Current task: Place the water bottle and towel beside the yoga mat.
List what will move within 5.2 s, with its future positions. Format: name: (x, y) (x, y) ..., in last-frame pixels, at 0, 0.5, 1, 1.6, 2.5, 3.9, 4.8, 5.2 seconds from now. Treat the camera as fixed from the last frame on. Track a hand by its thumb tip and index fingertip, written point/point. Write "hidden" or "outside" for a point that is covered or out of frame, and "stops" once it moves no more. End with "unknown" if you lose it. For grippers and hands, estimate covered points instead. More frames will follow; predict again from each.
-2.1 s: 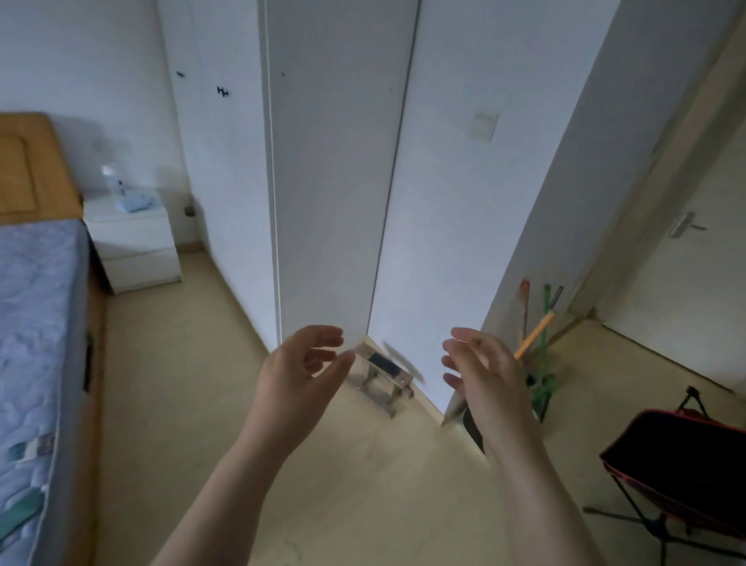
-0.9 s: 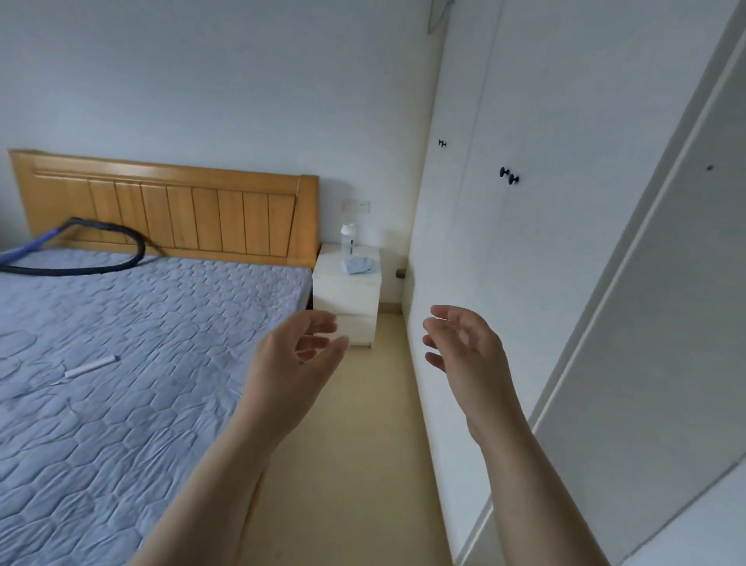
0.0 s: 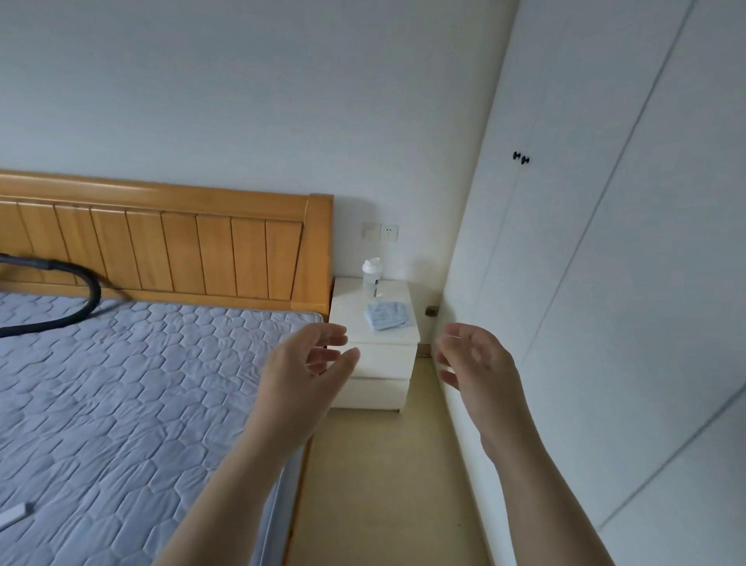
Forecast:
translucent white shaker bottle: (372, 277) (372, 277) (372, 277) (372, 277) (372, 277) (426, 238) (532, 313) (571, 381)
blue striped folded towel: (387, 315) (387, 315) (387, 315) (387, 315) (387, 315) (440, 268) (521, 357) (526, 420)
left hand: (354, 351)/(349, 329) (367, 251)/(363, 242) (349, 214)/(346, 208) (381, 235)/(375, 229) (381, 270)/(371, 255) (426, 233)/(427, 219) (513, 297)/(549, 283) (541, 353)/(601, 348)
right hand: (441, 339)/(439, 328) (419, 239)/(417, 235) (389, 214)/(389, 211) (416, 238)/(416, 239) (396, 299)/(408, 306) (446, 260)/(448, 263) (535, 345)/(528, 353) (540, 406)/(532, 405)

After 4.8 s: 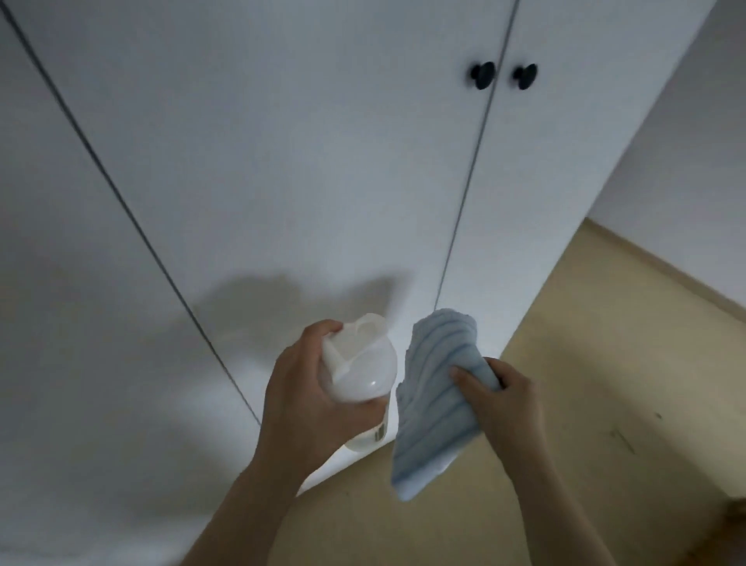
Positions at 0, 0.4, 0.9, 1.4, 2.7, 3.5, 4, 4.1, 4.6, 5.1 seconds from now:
translucent white shaker bottle: (359, 376) (501, 331) (716, 306) outside outside outside outside outside outside outside
blue striped folded towel: (438, 397) (571, 386) outside outside outside outside outside outside outside outside
left hand: (389, 406)/(348, 331) (526, 358)/(513, 284) outside outside outside outside outside outside outside outside
right hand: (453, 371)/(462, 383) (605, 364)/(607, 372) outside outside outside outside outside outside outside outside

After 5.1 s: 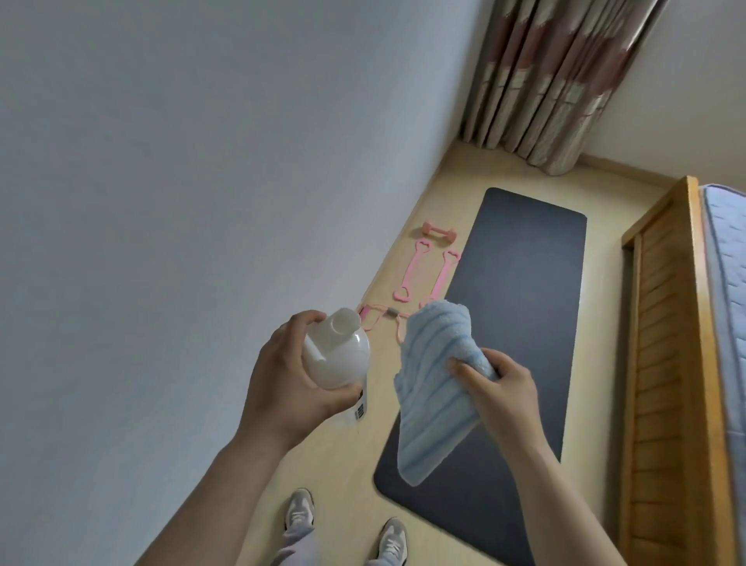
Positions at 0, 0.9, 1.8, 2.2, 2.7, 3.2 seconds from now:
translucent white shaker bottle: (338, 358) (347, 388) (342, 407) (344, 414) stops
blue striped folded towel: (438, 386) (391, 395) (376, 401) (376, 398) (365, 378) (366, 362)
left hand: (362, 389)/(330, 318) (355, 401)/(344, 369) (344, 420)/(345, 393) (346, 429)/(347, 405) (350, 366)/(351, 370) (357, 355)/(355, 347)
right hand: (455, 366)/(465, 373) (398, 391)/(399, 394) (382, 391)/(386, 392) (381, 389)/(385, 391) (376, 370)/(373, 368) (381, 364)/(380, 363)

